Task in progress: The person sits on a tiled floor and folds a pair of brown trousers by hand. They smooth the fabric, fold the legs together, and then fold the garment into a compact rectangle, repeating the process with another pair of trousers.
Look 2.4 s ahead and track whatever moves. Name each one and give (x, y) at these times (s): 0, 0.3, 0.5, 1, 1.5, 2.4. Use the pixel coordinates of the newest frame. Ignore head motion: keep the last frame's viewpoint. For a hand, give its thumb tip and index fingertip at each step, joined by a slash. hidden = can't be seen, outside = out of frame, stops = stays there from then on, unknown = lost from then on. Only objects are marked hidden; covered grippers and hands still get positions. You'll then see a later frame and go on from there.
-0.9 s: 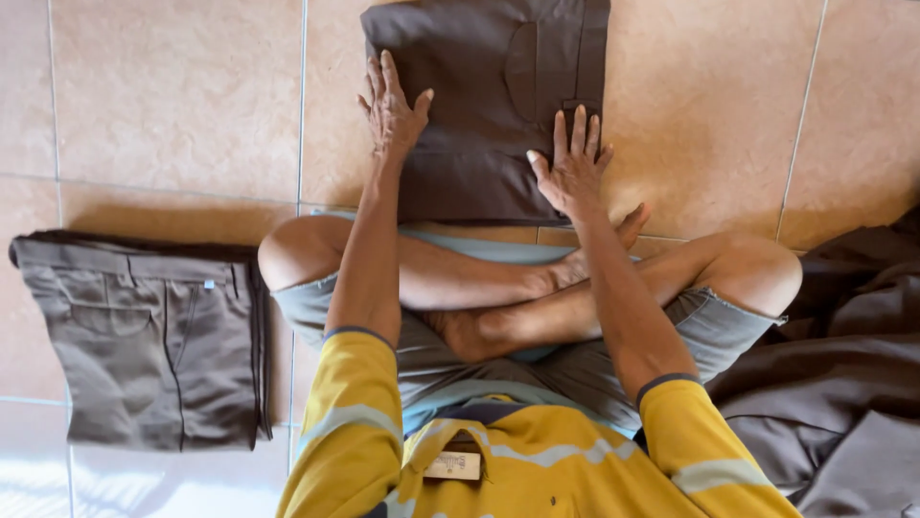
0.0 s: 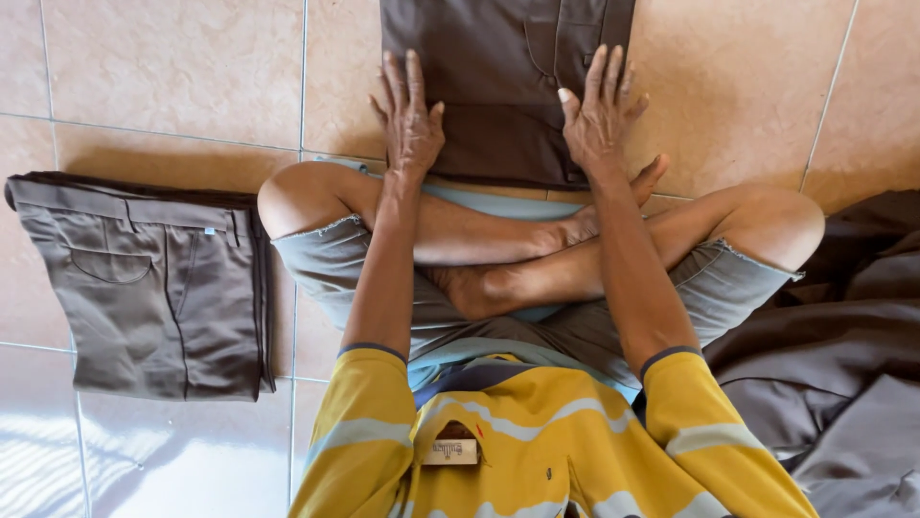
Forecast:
folded brown trousers: (503, 69) (503, 69) (503, 69) (506, 67) (506, 69) (487, 58)
left hand: (439, 99)/(407, 58) (448, 108)/(424, 68) (435, 88)/(397, 54) (429, 104)/(396, 70) (420, 85)/(375, 71) (388, 84)/(361, 62)
right hand: (568, 89)/(607, 51) (561, 91)/(596, 56) (595, 85)/(639, 63) (602, 87)/(622, 92) (601, 80)/(623, 89) (579, 31)/(593, 35)

